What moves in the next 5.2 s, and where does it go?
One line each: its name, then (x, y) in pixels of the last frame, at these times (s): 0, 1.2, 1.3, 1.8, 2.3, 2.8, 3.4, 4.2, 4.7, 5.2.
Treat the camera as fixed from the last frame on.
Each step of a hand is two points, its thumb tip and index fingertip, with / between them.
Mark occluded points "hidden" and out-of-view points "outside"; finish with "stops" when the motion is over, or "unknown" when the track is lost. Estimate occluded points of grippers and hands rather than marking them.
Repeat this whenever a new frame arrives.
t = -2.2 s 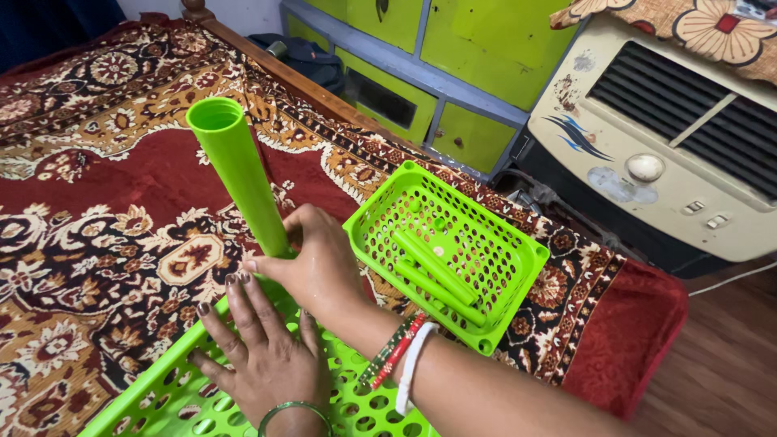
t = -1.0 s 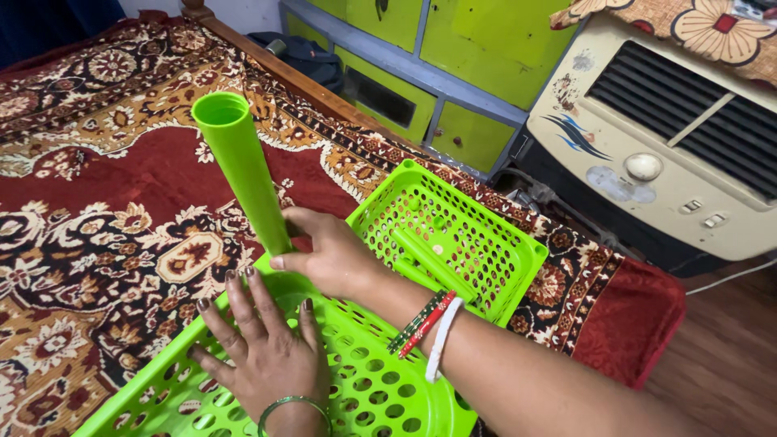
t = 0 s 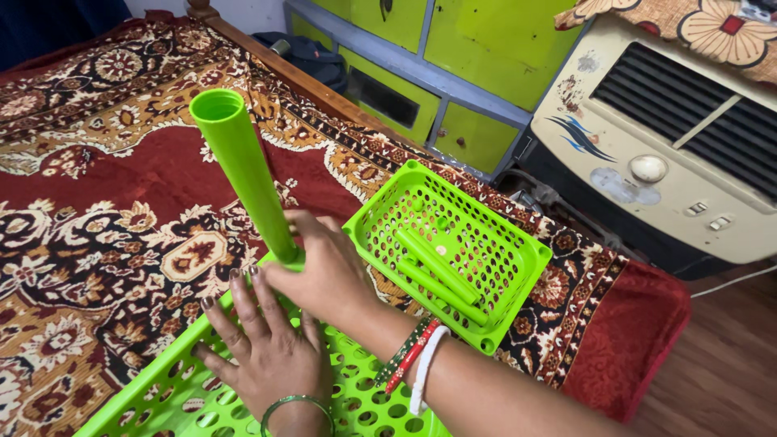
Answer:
green plastic tube: (249, 177) (247, 181) (247, 178) (254, 183) (255, 183) (254, 174) (258, 179) stops
green two-tier plastic basket rack: (267, 397) (267, 398) (269, 397) (275, 400) (271, 405) (272, 400) (281, 388) (285, 391) stops
left hand: (310, 308)/(255, 275) (305, 308)/(250, 276) (307, 306)/(252, 277) (307, 307)/(253, 277) (309, 312)/(275, 280) (309, 303)/(273, 273) (291, 255)/(278, 216) (300, 257)/(273, 238) (302, 255)/(272, 237) (295, 258)/(282, 230)
right hand: (266, 268)/(280, 222) (253, 267)/(290, 241) (258, 254)/(285, 229) (274, 270)/(245, 209) (212, 230)/(253, 231) (244, 254)/(253, 206) (300, 256)/(293, 242) (308, 258)/(300, 245) stops

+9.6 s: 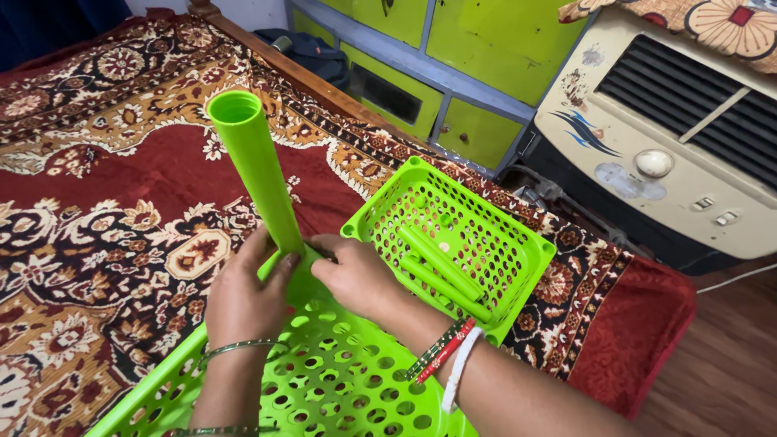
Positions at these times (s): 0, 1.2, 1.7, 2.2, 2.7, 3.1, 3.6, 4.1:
left hand: (295, 256)/(277, 225) (299, 253)/(266, 242) (299, 253)/(277, 232) (310, 244)/(265, 252) (302, 256)/(274, 234) (311, 252)/(265, 246) (303, 251)/(275, 239) (314, 252)/(263, 236)

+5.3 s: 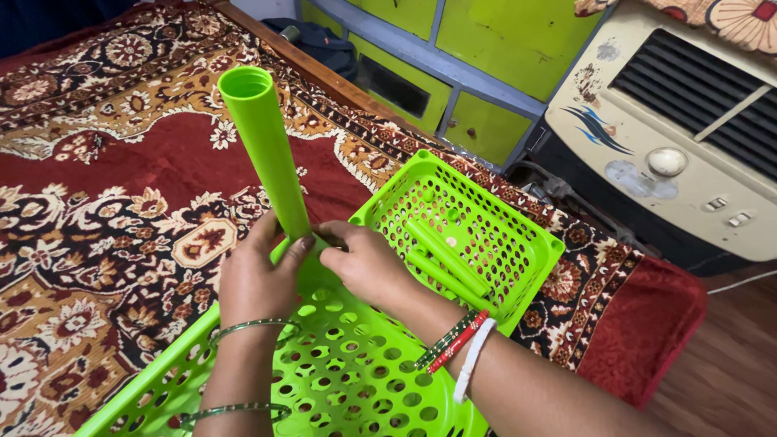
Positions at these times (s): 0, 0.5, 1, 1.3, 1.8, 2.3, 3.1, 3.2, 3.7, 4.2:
green plastic tube: (271, 158) (271, 158) (271, 159) (273, 153) (274, 153) (275, 156) (207, 162) (183, 178) (201, 197) (291, 176)
green two-tier plastic basket rack: (296, 379) (299, 379) (296, 377) (296, 374) (298, 374) (304, 372) (307, 369) (307, 369) (292, 362) (292, 362)
left hand: (311, 241)/(290, 212) (313, 240)/(277, 232) (312, 245)/(297, 205) (310, 236)/(279, 226) (311, 233)/(302, 191) (325, 221)/(276, 207) (316, 209)/(262, 203) (298, 210)/(246, 212) (281, 212)/(267, 223) (322, 222)/(341, 235)
right hand: (323, 251)/(311, 233) (324, 253)/(310, 235) (324, 254)/(311, 237) (325, 256)/(312, 239) (324, 252)/(312, 232) (325, 252)/(314, 234) (328, 252)/(313, 232) (330, 254)/(317, 235) (330, 237)/(311, 217) (352, 262)/(348, 232)

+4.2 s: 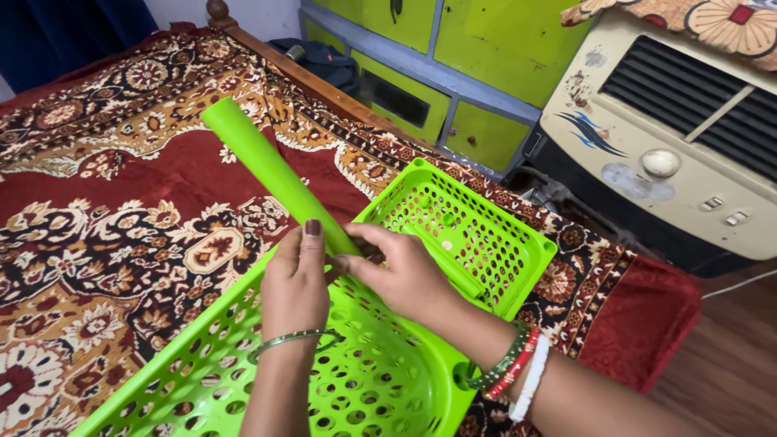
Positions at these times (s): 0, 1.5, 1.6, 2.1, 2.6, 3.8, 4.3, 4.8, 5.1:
green plastic tube: (285, 186) (462, 255) (465, 258) (471, 266) stops
green two-tier plastic basket rack: (285, 382) (285, 382) (285, 382) (285, 382) (285, 382) (268, 386) (252, 392) (232, 376) (221, 376)
left hand: (311, 226)/(332, 238) (454, 269)/(423, 273) (455, 267)/(423, 272) (476, 260)/(443, 259) (480, 307)/(465, 291) outside outside outside outside
right hand: (339, 262)/(337, 236) (487, 278)/(490, 271) (489, 278)/(489, 270) (487, 283)/(478, 281) (475, 324)/(463, 313) outside outside outside outside

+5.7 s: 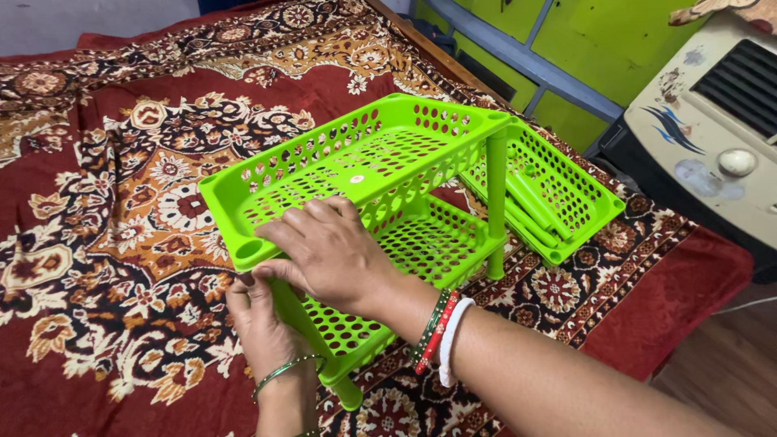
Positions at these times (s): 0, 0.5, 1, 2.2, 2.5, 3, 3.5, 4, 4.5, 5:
green two-tier plastic basket rack: (357, 218) (355, 217) (359, 215) (348, 223) (341, 237) (304, 241) (283, 242) stops
left hand: (250, 279)/(257, 274) (246, 279)/(256, 267) (238, 287)/(263, 277) (171, 284)/(195, 271) (183, 348)/(203, 328) (389, 307)/(377, 293) (416, 293)/(359, 270) (406, 276)/(415, 256) (418, 266)/(417, 249) (417, 269)/(430, 259)
right hand: (261, 270)/(261, 229) (266, 272)/(260, 234) (263, 278)/(261, 240) (361, 267)/(358, 248) (401, 310)/(389, 268) (489, 280)/(472, 258) (449, 271)/(444, 257) (433, 279)/(429, 240) (446, 276)/(433, 226) (450, 270)/(436, 225)

